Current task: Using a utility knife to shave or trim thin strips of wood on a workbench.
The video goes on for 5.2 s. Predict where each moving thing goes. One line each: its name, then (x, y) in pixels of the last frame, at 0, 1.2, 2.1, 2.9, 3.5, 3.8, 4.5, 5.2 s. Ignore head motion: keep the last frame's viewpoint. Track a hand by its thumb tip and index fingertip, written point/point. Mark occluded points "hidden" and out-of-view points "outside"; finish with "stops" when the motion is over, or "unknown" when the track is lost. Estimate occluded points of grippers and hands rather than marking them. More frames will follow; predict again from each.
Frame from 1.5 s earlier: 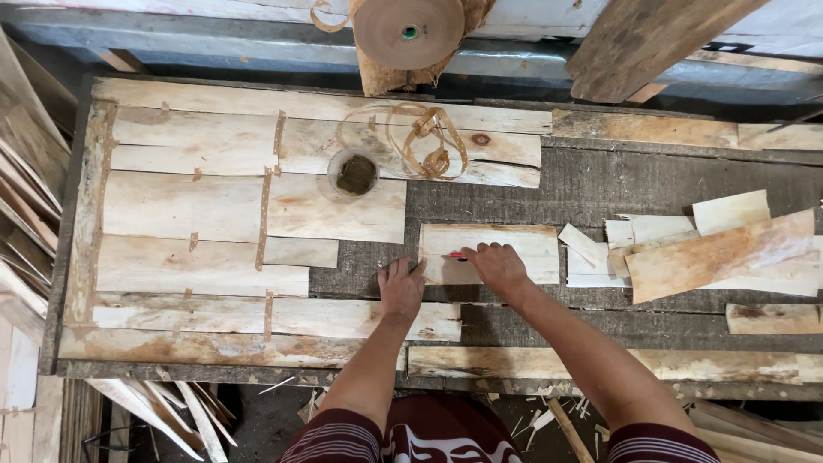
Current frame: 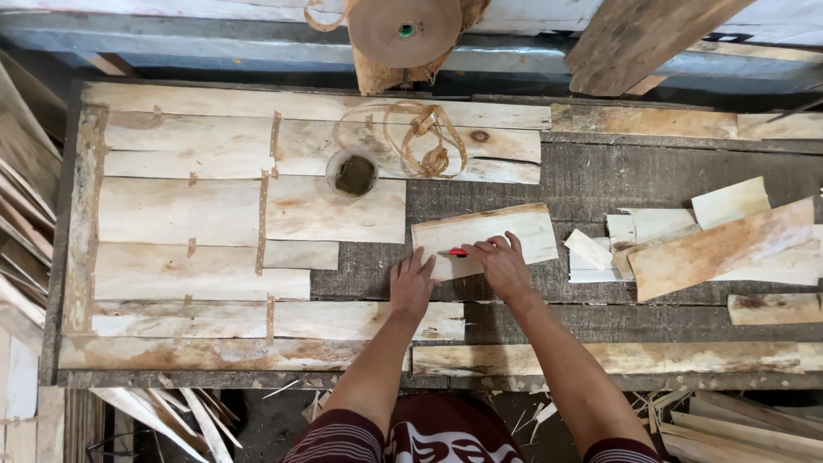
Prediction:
red utility knife: (463, 252) (450, 251) (447, 258) (449, 257) (448, 258) (449, 259) (479, 253) (482, 251)
left hand: (436, 282)/(432, 256) (432, 282)/(433, 255) (430, 278)/(432, 252) (431, 277)/(434, 254) (427, 279)/(435, 254) (431, 278)/(435, 251) (433, 252)/(412, 236) (432, 244)/(424, 236)
right hand: (488, 262)/(464, 247) (457, 266)/(457, 241) (456, 270)/(453, 248) (457, 270)/(449, 256) (448, 267)/(455, 260) (454, 270)/(450, 246) (482, 259)/(482, 257) (486, 260)/(485, 257)

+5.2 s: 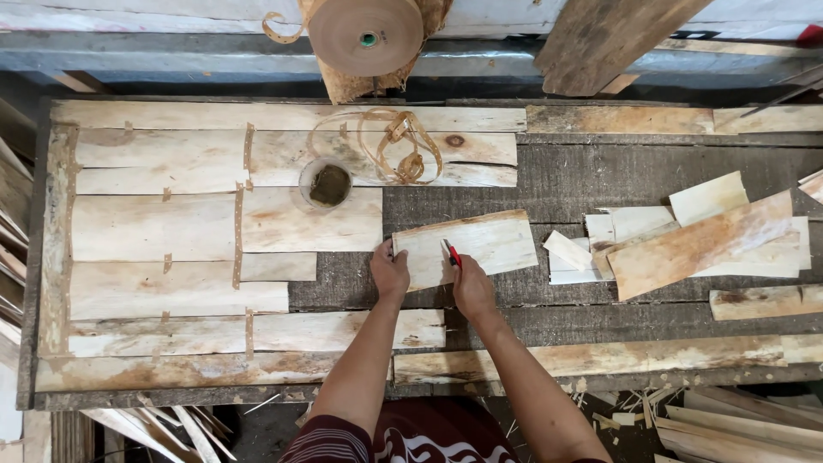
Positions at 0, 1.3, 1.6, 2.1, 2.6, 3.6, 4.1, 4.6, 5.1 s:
red utility knife: (454, 256) (455, 275) (451, 278) (434, 284) (432, 289) (427, 293) (424, 293) (419, 296) (432, 299)
left hand: (405, 250)/(398, 242) (420, 282)/(417, 266) (424, 281)/(422, 266) (424, 272)/(428, 275) (419, 272)/(423, 279) (417, 274)/(422, 281) (414, 276)/(418, 283) (415, 281)/(418, 288) (422, 287)/(427, 292)
right hand: (458, 265)/(458, 261) (459, 271)/(454, 261) (454, 274)/(450, 261) (425, 286)/(441, 280) (420, 291)/(435, 285) (425, 291)/(425, 276) (419, 295)/(430, 279) (421, 297)/(419, 286) (430, 301)/(432, 288)

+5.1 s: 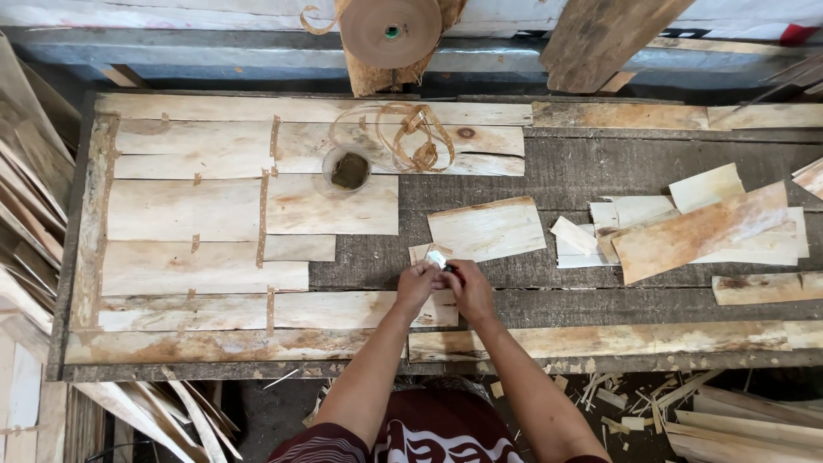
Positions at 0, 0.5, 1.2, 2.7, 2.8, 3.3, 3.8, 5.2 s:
red utility knife: (447, 268) (499, 265) (501, 279) (498, 269) (498, 263) (523, 253) (475, 253) (441, 263)
pale veneer sheet with a brown edge: (486, 230) (486, 230) (486, 230) (480, 230) (480, 231) (459, 235) (413, 243) (380, 258)
left hand: (436, 266)/(441, 272) (417, 268)/(416, 261) (397, 267)/(399, 261) (427, 272)/(427, 242) (428, 272)/(429, 243) (400, 272)/(407, 242) (339, 277)/(348, 251) (290, 279)/(288, 261)
right hand: (445, 273)/(447, 261) (494, 270)/(503, 256) (438, 251)/(442, 245) (493, 276)/(500, 259) (495, 270)/(501, 256) (516, 246)/(531, 242) (467, 245)/(469, 253) (435, 266)/(445, 257)

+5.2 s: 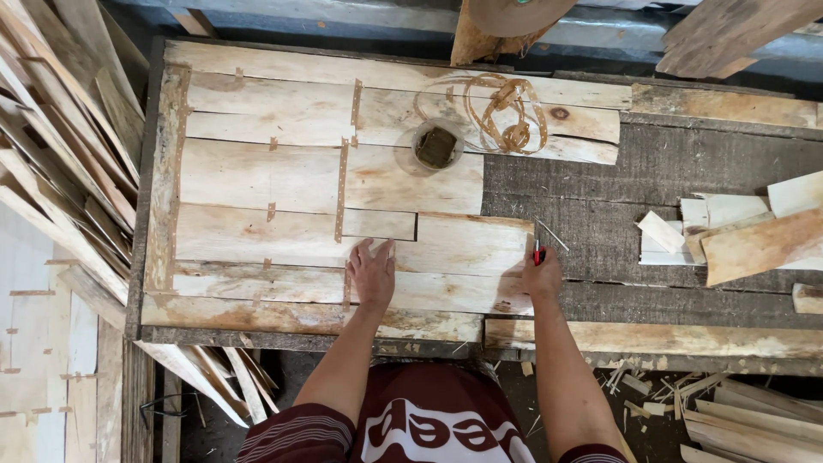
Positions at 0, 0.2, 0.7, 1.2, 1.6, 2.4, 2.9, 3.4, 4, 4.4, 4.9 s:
red utility knife: (539, 256) (539, 257) (535, 257) (537, 257) (539, 258) (539, 257) (540, 257) (542, 256) (465, 248) (468, 248) (471, 242)
left hand: (393, 261)/(391, 242) (393, 259)/(388, 239) (392, 259)/(393, 241) (393, 262)/(394, 242) (392, 261)/(385, 244) (389, 262)/(389, 253) (389, 263)/(388, 253) (392, 262)/(390, 250) (388, 265)/(399, 247) (416, 260)/(424, 240) (439, 258)/(436, 226)
right hand: (530, 258)/(540, 250) (529, 258)/(539, 250) (527, 259)/(538, 249) (528, 258)/(537, 252) (525, 257)/(538, 255) (526, 257)/(535, 256) (525, 256)/(535, 256) (528, 254)/(537, 254) (466, 255)/(465, 230) stops

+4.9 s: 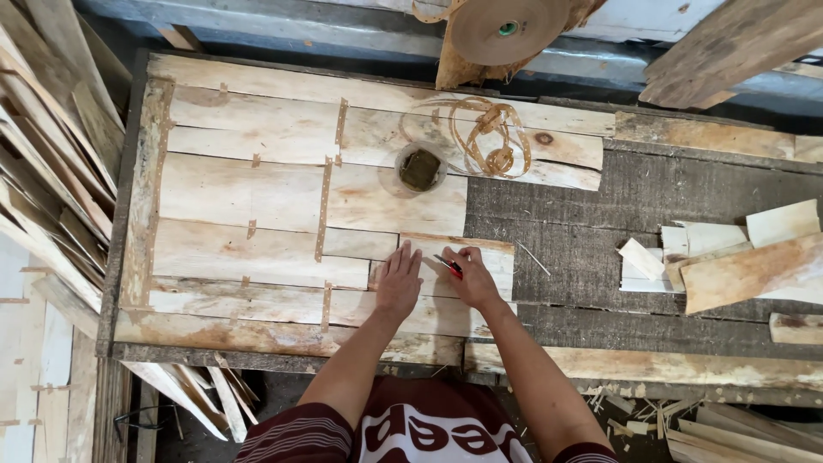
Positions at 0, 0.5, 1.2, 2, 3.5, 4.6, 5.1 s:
red utility knife: (453, 268) (463, 262) (428, 236) (422, 235) (419, 233) (441, 222) (431, 218)
right hand: (451, 275)/(447, 250) (456, 265)/(457, 260) (437, 238)/(426, 229) (433, 238)/(420, 230) (444, 242)/(427, 226) (447, 226)/(437, 218) (434, 220)/(426, 214)

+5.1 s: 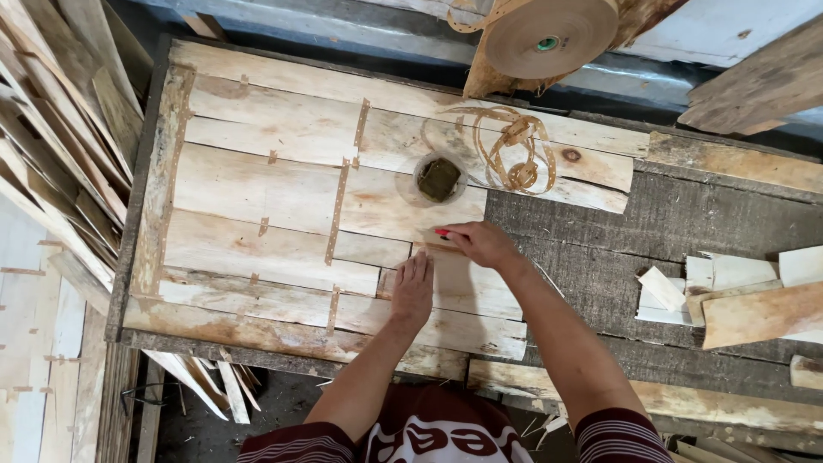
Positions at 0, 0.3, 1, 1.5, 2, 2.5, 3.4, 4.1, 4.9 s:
red utility knife: (445, 234) (452, 232) (432, 246) (433, 247) (433, 247) (433, 248) (451, 248) (467, 253) (498, 257)
right hand: (448, 236)/(440, 229) (457, 235)/(451, 229) (436, 250)/(425, 243) (439, 250)/(427, 241) (437, 250)/(428, 241) (439, 251)/(431, 242) (456, 252)/(448, 242) (470, 256)/(462, 247) (501, 262)/(495, 252)

